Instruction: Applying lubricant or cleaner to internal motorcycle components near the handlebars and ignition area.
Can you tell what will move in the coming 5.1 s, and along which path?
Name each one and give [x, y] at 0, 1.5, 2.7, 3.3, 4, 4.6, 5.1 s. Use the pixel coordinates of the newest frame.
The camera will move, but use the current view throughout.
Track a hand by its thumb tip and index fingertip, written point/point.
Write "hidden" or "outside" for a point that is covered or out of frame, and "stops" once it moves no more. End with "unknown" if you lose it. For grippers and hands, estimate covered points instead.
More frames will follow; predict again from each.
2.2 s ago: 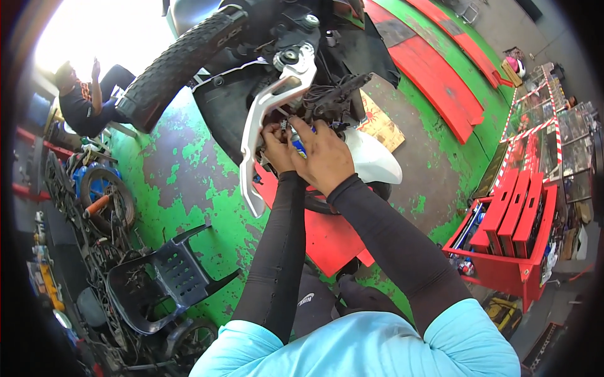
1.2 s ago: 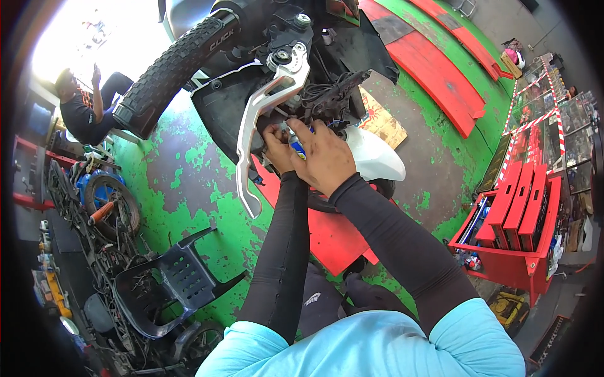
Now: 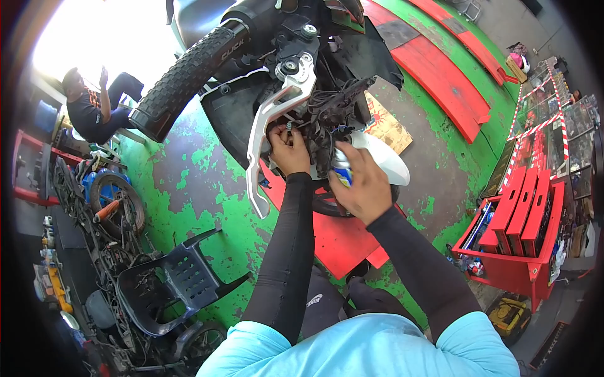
blue and white aerosol spray can: [343, 172] [428, 220] [429, 221] [421, 223] [425, 223] [427, 223] [436, 234]
left hand: [294, 129]/[286, 128] [317, 112]/[308, 110] [326, 104]/[317, 97] [317, 109]/[312, 103] [316, 112]/[306, 106] [313, 114]/[305, 108] [305, 120]/[297, 114]
right hand: [338, 176]/[342, 146] [417, 223]/[425, 196] [414, 223]/[422, 197] [411, 224]/[418, 199] [415, 224]/[423, 199] [417, 222]/[430, 195] [425, 234]/[444, 208]

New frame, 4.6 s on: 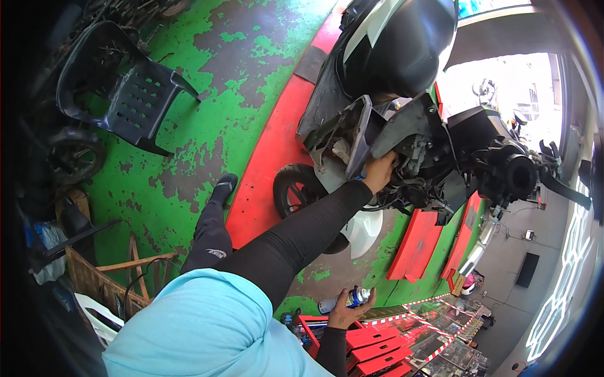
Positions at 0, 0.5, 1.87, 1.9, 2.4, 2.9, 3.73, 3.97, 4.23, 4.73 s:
blue and white aerosol spray can: [349, 300] [345, 311] [291, 357] [291, 361] outside [342, 364] [266, 258] stops
left hand: [392, 166]/[394, 157] [388, 164]/[390, 154] [360, 127]/[362, 116] [362, 127]/[364, 117] [357, 102]/[355, 91] [344, 103]/[348, 96] [361, 93]/[365, 96] [361, 100]/[366, 100] [360, 136]/[363, 128] [373, 156]/[376, 143]
right hand: [347, 293]/[373, 289] [341, 304]/[369, 304] [293, 349]/[295, 362] [294, 354]/[295, 367] outside [339, 367]/[345, 371] [255, 256]/[265, 260] [258, 266]/[270, 269] [278, 302]/[288, 306] [298, 321]/[306, 325]

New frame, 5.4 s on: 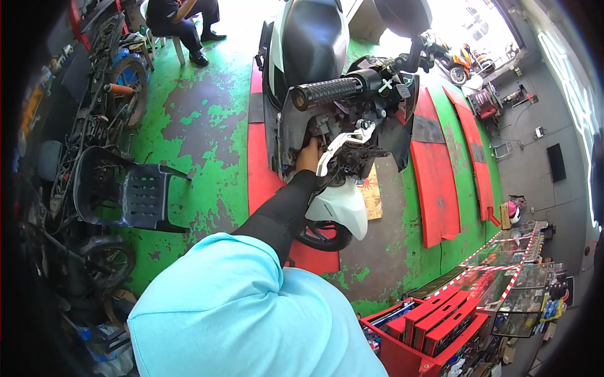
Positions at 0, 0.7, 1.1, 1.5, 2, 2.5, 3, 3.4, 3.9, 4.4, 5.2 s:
left hand: [320, 147]/[316, 142] [315, 148]/[314, 137] [316, 147]/[316, 137] [312, 148]/[311, 139] [316, 152]/[314, 142] [326, 150]/[324, 142] [331, 149]/[331, 143] [334, 154]/[335, 147] [335, 157]/[335, 149] [332, 156]/[331, 150] [269, 199]/[276, 182]
right hand: [346, 310]/[360, 310] [337, 326]/[350, 324] [335, 318]/[345, 319] [327, 326]/[338, 326] [336, 317]/[346, 317] [348, 320]/[360, 318] [351, 307]/[364, 302] [339, 304]/[353, 298] [340, 297]/[352, 291] [318, 304]/[331, 301] [284, 313]/[294, 313]

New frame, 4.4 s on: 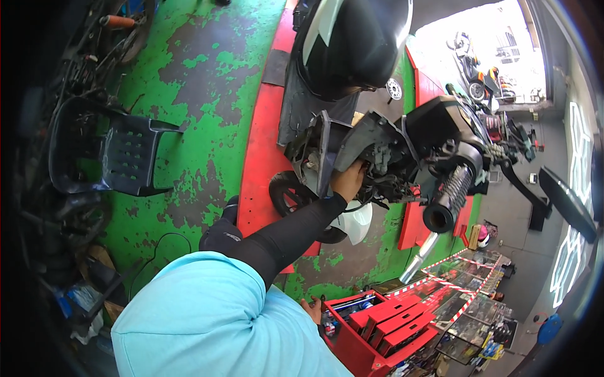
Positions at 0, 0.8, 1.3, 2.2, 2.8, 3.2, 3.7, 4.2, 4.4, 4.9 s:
left hand: [363, 170]/[362, 162] [292, 215]/[304, 197] [218, 64]/[219, 48] [179, 68]/[180, 60] [183, 65]/[184, 57] [184, 62]/[187, 53] [183, 63]/[185, 55] [176, 72]/[177, 64] stops
right hand: [302, 301]/[313, 298] [262, 295]/[271, 295] [276, 241]/[279, 236] [375, 136]/[374, 142] [368, 144]/[368, 150] [365, 139]/[366, 144] [364, 131]/[363, 133] [365, 137]/[365, 139] stops

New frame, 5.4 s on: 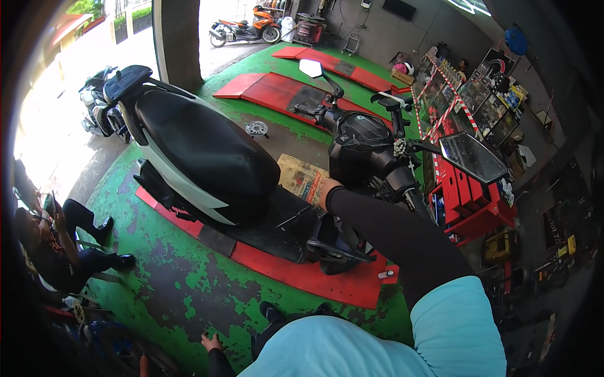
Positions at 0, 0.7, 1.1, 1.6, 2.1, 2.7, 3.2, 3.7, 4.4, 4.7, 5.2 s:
blue and white aerosol spray can: [386, 274] [386, 274] [386, 274] [386, 274] [386, 274] [386, 274] [386, 274] [386, 274] [386, 275] [395, 269] [422, 295]
left hand: [215, 335]/[206, 332] [217, 344]/[208, 341] [221, 346]/[212, 344] [216, 340]/[207, 339] [219, 344]/[211, 341] [316, 209]/[313, 205] [309, 195]/[312, 198] [343, 219]/[344, 223] [324, 232]/[326, 236] [336, 225]/[339, 230] [305, 195]/[312, 201]
right hand: [329, 203]/[327, 201] [327, 207]/[327, 205] [327, 206]/[327, 204] [333, 200]/[328, 190] [315, 204]/[323, 196] [346, 291]/[354, 296] [386, 346]/[380, 353] [388, 302]/[381, 310] [379, 277]/[384, 277] [392, 277]/[395, 275] [424, 293]/[429, 285]

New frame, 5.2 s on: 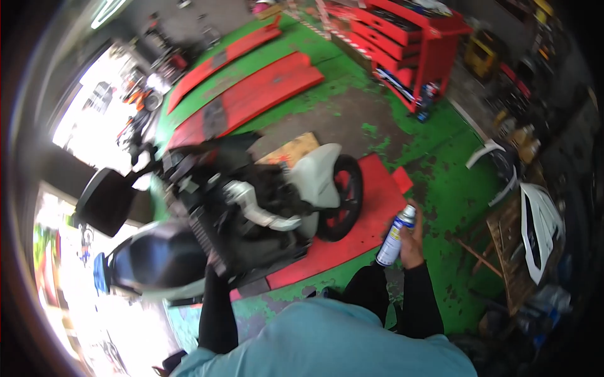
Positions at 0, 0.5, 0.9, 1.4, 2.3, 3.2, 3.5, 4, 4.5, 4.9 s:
blue and white aerosol spray can: [395, 237] [316, 300] [193, 296] [223, 251] [229, 246] [230, 247] [230, 246] [228, 260] [278, 315] [318, 325]
left hand: [229, 225]/[238, 224] [229, 231]/[236, 235] [226, 243]/[233, 245] [236, 240]/[241, 243] [233, 247]/[236, 249] [231, 250]/[235, 253] [230, 251]/[234, 253] [228, 251]/[233, 252] [246, 222]/[250, 228] [241, 220]/[248, 228]
right hand: [401, 227]/[409, 202] [323, 303]/[371, 227] [221, 292]/[201, 281] [235, 249]/[235, 233] [241, 248]/[243, 231] [242, 248]/[243, 230] [241, 247]/[242, 230] [241, 258]/[242, 244] [288, 308]/[296, 301] [322, 319]/[338, 310]

